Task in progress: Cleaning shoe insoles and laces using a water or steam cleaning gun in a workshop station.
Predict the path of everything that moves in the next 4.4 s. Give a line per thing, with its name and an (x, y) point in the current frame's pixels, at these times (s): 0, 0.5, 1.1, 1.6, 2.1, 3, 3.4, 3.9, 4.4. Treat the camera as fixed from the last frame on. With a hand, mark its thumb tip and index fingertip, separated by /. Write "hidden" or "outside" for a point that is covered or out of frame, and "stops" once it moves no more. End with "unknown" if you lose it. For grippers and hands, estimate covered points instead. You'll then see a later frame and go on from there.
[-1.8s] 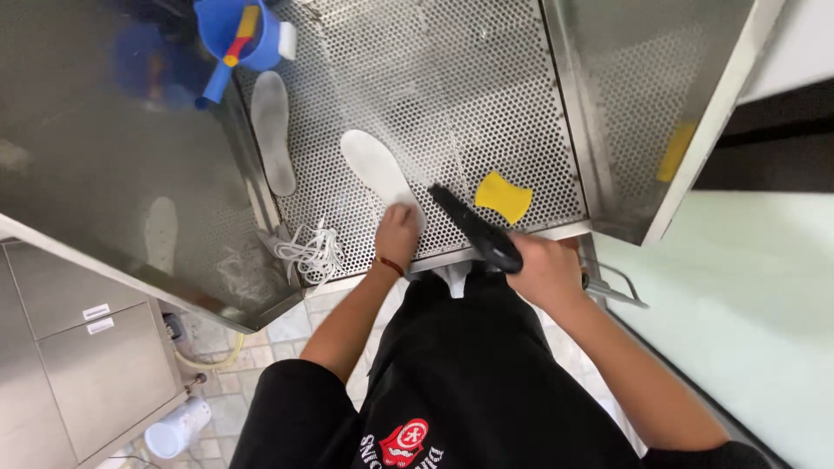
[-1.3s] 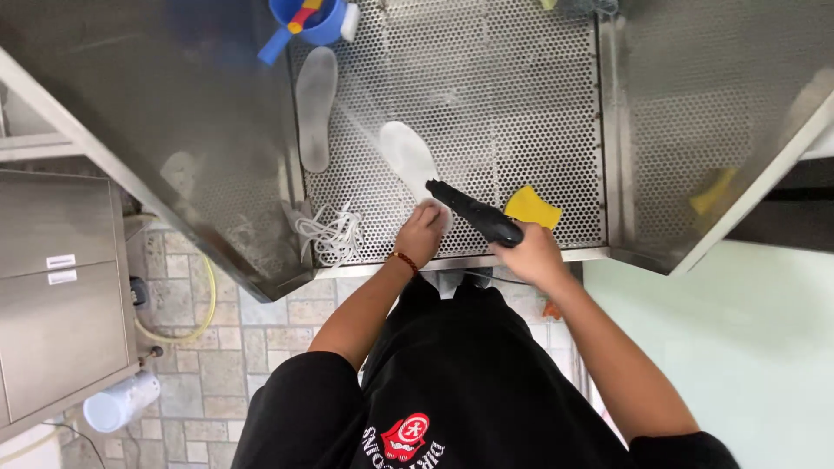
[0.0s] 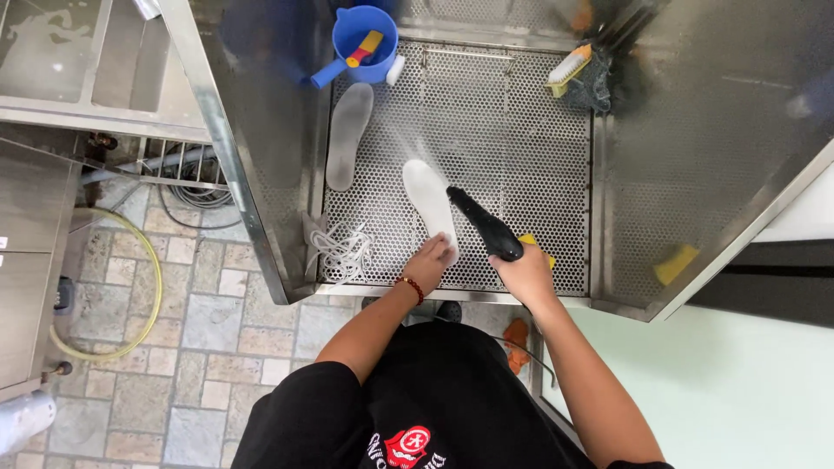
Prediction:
black spray gun: (489, 225) (487, 240) (470, 224) (497, 264) (509, 276) (519, 288) (503, 283) (499, 289) (496, 289)
white and pale yellow insole: (431, 208) (431, 208) (427, 206) (431, 201) (451, 199) (354, 233) (366, 248) (365, 247) (404, 236)
left hand: (438, 263)/(450, 248) (437, 264)/(451, 249) (440, 265)/(448, 251) (441, 263)/(454, 247) (445, 257)/(457, 243) (341, 242)/(347, 248) (365, 281)/(358, 294) (372, 287)/(364, 290) (407, 297)/(396, 282)
right hand: (489, 260)/(502, 257) (494, 269)/(505, 265) (480, 254)/(489, 249) (512, 296)/(520, 290) (515, 314)/(524, 302) (522, 323)/(532, 317) (510, 318)/(520, 308) (506, 323)/(515, 313) (501, 321)/(510, 309)

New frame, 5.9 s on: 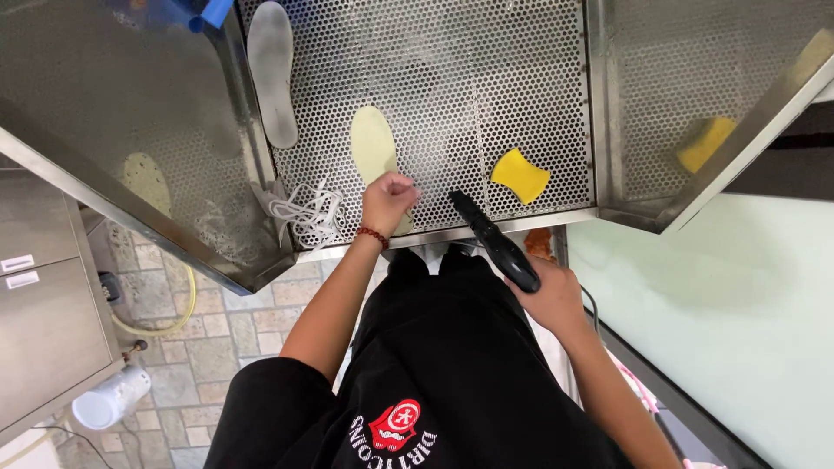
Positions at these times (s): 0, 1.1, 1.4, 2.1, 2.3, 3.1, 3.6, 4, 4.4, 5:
black spray gun: (496, 244) (500, 252) (495, 254) (491, 253) (494, 253) (512, 255) (479, 289) (472, 388) (520, 434) (541, 388)
white and pale yellow insole: (379, 167) (379, 167) (379, 167) (386, 182) stops
left hand: (420, 191)/(414, 186) (395, 200)/(397, 201) (392, 191)/(395, 192) (390, 166)/(390, 168) (375, 147)/(378, 147) (424, 154)/(424, 146) (368, 224)/(371, 227) (489, 345)/(492, 337) outside (640, 288)/(647, 279)
right hand: (507, 280)/(516, 260) (509, 288)/(522, 274) (504, 289)/(513, 274) (499, 291)/(507, 268) (501, 292)/(510, 269) (518, 292)/(534, 282) (488, 327)/(497, 303) (490, 424)/(488, 392) (516, 468)/(521, 452) (535, 431)/(538, 417)

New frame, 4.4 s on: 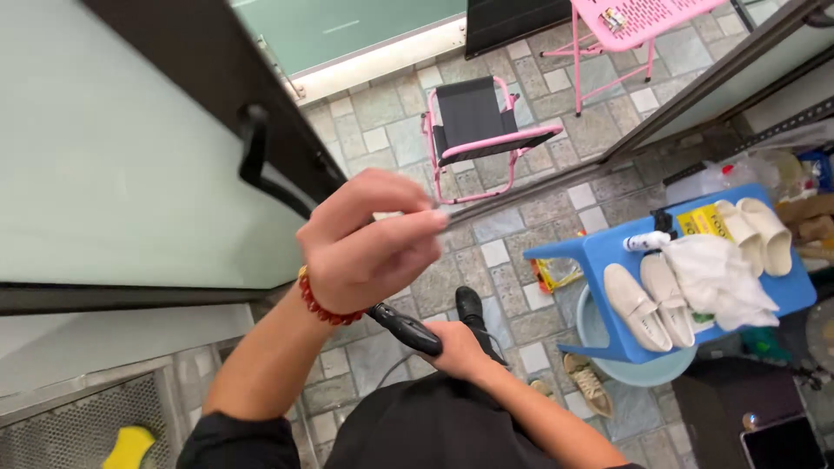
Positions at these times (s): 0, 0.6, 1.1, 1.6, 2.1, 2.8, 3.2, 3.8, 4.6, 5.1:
black spray gun: (403, 327) (375, 288) (374, 207) (479, 201) (510, 111) (500, 96) (288, 159) (70, 203) (223, 227) (157, 204)
left hand: (434, 221)/(440, 216) (344, 140)/(340, 127) (231, 182)/(223, 174) (254, 306)/(245, 298) (254, 379)/(246, 373) (256, 350)/(249, 349) (241, 334)/(237, 327) (34, 303)/(8, 303) (5, 275)/outside (32, 257)/(28, 252)
right hand: (419, 353)/(418, 336) (395, 322)/(394, 307) (378, 243)/(388, 229) (484, 232)/(493, 230) (501, 130)/(504, 141) (489, 127)/(498, 131) (335, 192)/(333, 162) (151, 232)/(128, 204) (271, 269)/(266, 247) (213, 243)/(206, 219)

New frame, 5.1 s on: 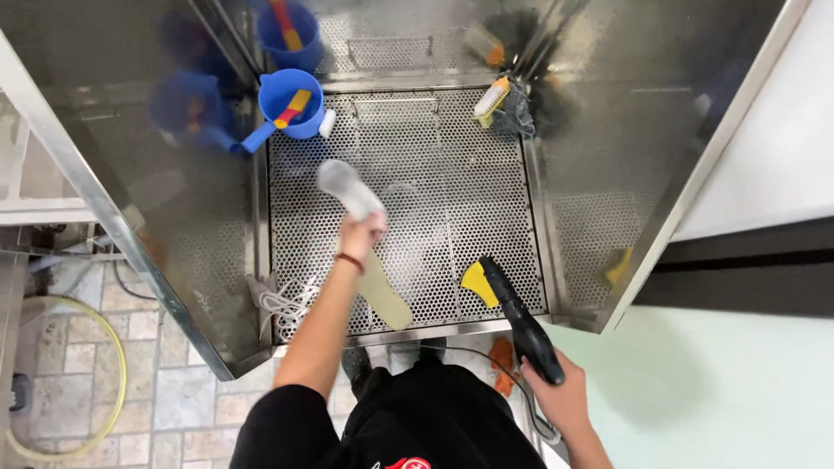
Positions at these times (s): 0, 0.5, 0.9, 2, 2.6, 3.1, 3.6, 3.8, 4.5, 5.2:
black spray gun: (523, 323) (483, 325) (484, 330) (461, 299) (462, 268) (446, 260) (435, 256) (429, 263) (430, 242) (428, 199)
white and pale yellow insole: (379, 287) (359, 265) (338, 268) stops
grayish white insole: (354, 195) (412, 206) stops
left hand: (377, 213)/(375, 208) (394, 294)/(393, 274) (444, 297)/(427, 262) (441, 283)/(436, 253) (432, 291)/(421, 255) stops
right hand: (524, 368)/(530, 354) (490, 368)/(495, 354) (483, 366)/(488, 358) (476, 329)/(488, 322) (481, 303)/(487, 299) (464, 273)/(467, 270) (456, 275)/(458, 268) (452, 278)/(455, 267) (451, 254)/(454, 253) (452, 223)/(453, 210)

